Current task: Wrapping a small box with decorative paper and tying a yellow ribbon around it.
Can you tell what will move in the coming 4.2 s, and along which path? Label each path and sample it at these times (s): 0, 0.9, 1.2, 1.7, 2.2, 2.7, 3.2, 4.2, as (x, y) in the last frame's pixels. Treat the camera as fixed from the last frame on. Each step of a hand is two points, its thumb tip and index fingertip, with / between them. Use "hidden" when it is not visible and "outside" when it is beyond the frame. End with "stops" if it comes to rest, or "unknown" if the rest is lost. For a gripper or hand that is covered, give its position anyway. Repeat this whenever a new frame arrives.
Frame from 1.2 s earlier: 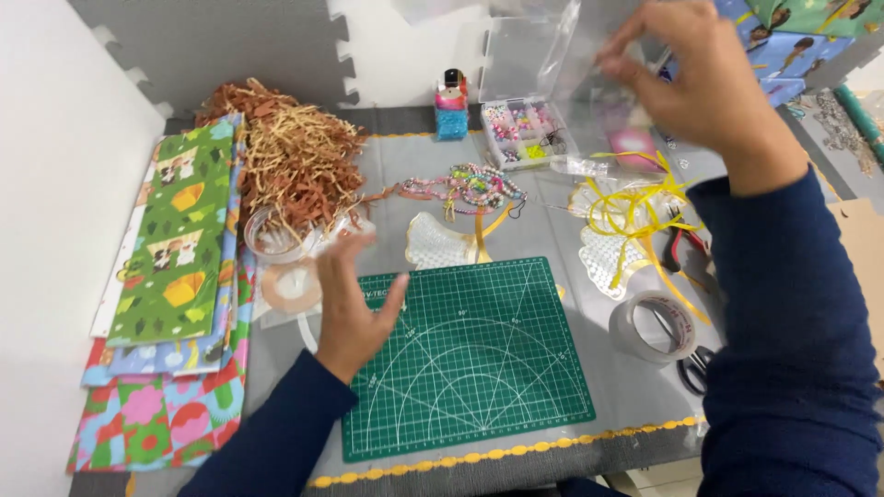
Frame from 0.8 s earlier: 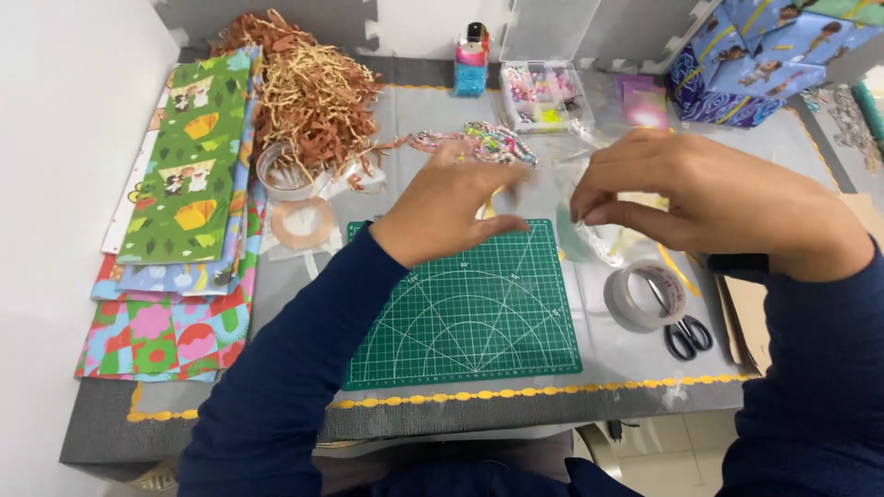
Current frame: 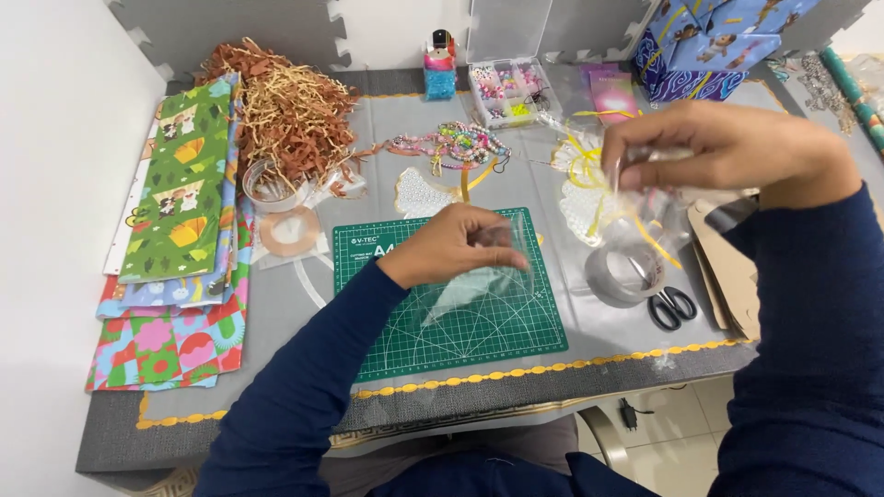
bunch of clear plastic bags: (477, 276) (459, 232) (455, 218) (449, 222) (450, 212) (454, 220) stops
clear plastic bag: hidden (560, 115) (567, 105) (576, 93) (565, 95) (541, 82) (491, 61) (489, 156)
left hand: (526, 267)/(491, 264) (437, 190)/(445, 199) (418, 186)/(429, 190) (417, 185)/(424, 193) (419, 185)/(427, 182) (417, 188)/(426, 191) (439, 195)/(440, 199) (424, 192)/(434, 189)
right hand: (625, 184)/(623, 194) (452, 226)/(450, 215) (545, 144)/(551, 106) (606, 116)/(598, 122) (563, 133)/(539, 110) (527, 122)/(530, 116) (521, 32)/outside (480, 114)/(469, 94)

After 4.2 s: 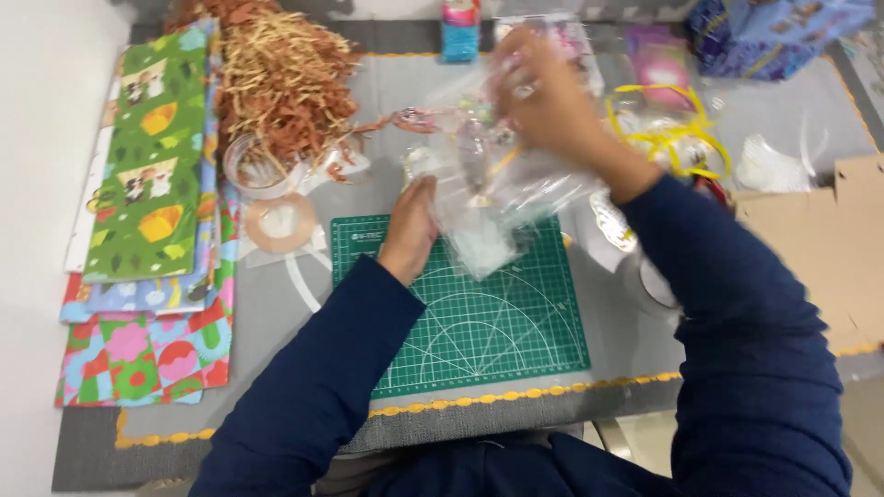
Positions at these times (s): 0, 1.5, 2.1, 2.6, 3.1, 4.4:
bunch of clear plastic bags: (470, 214) (473, 217) (475, 215) (476, 218) (474, 215) (487, 238)
pink and purple card packets: (660, 66) (657, 67) (667, 49) (659, 73) (665, 56) (643, 104)
left hand: (433, 179)/(445, 175) (453, 189)/(455, 183) (457, 189)/(459, 180) (458, 189)/(460, 183) (458, 189)/(459, 183) (505, 214)/(500, 195)
right hand: (508, 92)/(498, 67) (600, 122)/(620, 114) (614, 50)/(608, 73) (644, 97)/(701, 89) (666, 95)/(705, 24) (647, 149)/(626, 97)

